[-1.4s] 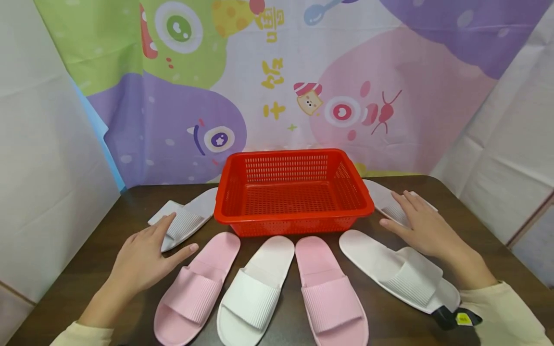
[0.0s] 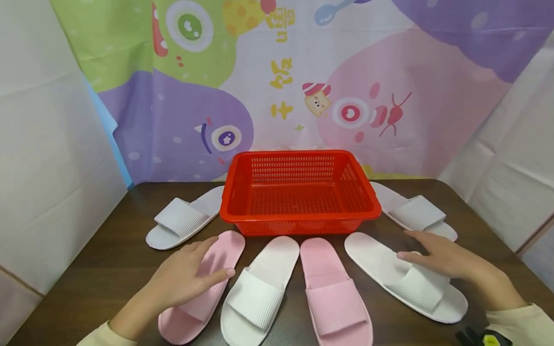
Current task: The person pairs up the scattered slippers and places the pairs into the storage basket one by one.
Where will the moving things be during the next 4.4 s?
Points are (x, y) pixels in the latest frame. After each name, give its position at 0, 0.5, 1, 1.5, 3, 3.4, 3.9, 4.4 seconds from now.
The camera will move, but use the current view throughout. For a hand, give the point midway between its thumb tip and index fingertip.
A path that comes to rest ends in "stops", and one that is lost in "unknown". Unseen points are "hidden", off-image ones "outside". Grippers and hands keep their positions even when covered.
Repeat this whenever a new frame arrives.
white slipper: (261, 288) (261, 288) (261, 288) (261, 288) (261, 285) (256, 278) (223, 270) (215, 274)
left hand: (226, 248) (250, 260) (263, 273) (259, 283) (263, 274) (255, 262) (226, 264) (216, 265)
right hand: (392, 241) (394, 250) (396, 258) (399, 257) (401, 270) stops

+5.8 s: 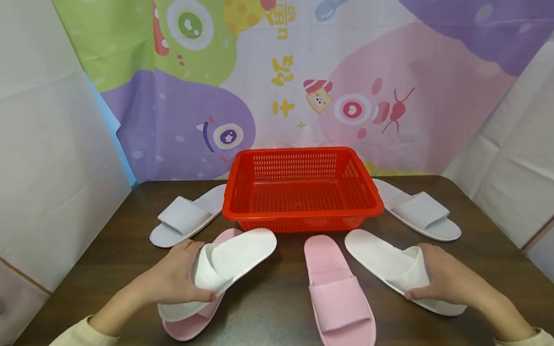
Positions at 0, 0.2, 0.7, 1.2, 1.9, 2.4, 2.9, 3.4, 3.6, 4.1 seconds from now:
white slipper: (219, 272) (218, 272) (215, 271) (214, 272) (214, 275) (218, 271) (220, 259) (218, 249) (217, 243) (217, 232)
white slipper: (404, 272) (405, 271) (410, 268) (403, 266) (390, 261) (380, 250) (375, 242) (367, 235) (366, 232) (361, 220)
left hand: (215, 268) (214, 268) (210, 265) (208, 265) (208, 270) (211, 265) (212, 256) (209, 244) (208, 240) (204, 230)
right hand: (401, 269) (401, 269) (409, 264) (405, 259) (391, 256) (383, 246) (378, 237) (372, 229) (370, 225) (369, 215)

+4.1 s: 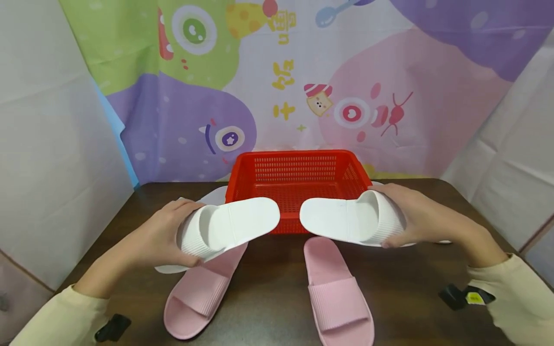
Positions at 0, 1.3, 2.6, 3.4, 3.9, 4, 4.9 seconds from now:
white slipper: (219, 232) (224, 219) (227, 226) stops
white slipper: (360, 221) (353, 210) (347, 214) (346, 215) (345, 215) (345, 215) (345, 211)
right hand: (368, 216) (360, 206) (355, 208) (354, 209) (352, 210) (352, 209) (354, 204)

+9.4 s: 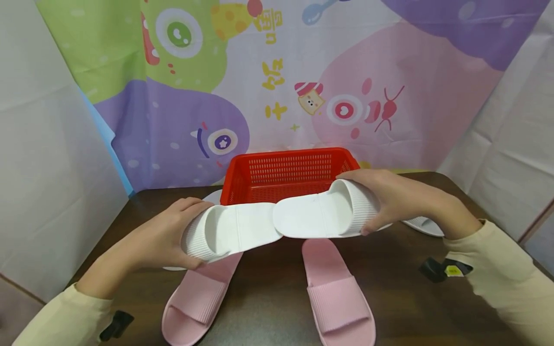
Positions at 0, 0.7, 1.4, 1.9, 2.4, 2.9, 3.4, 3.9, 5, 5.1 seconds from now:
white slipper: (332, 214) (331, 215) (331, 215) (329, 216) (328, 216) (327, 217) (323, 219) stops
right hand: (343, 204) (341, 205) (341, 205) (339, 206) (339, 206) (337, 207) (334, 208) stops

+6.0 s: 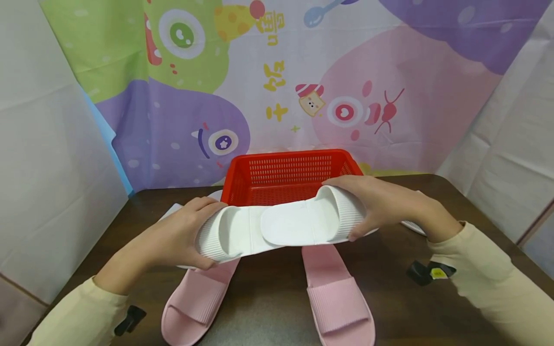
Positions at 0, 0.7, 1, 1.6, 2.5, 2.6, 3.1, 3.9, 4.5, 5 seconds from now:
left hand: (224, 231) (225, 231) (227, 231) (229, 231) (231, 232) (231, 232) (232, 232) (234, 233) (237, 234) (240, 232)

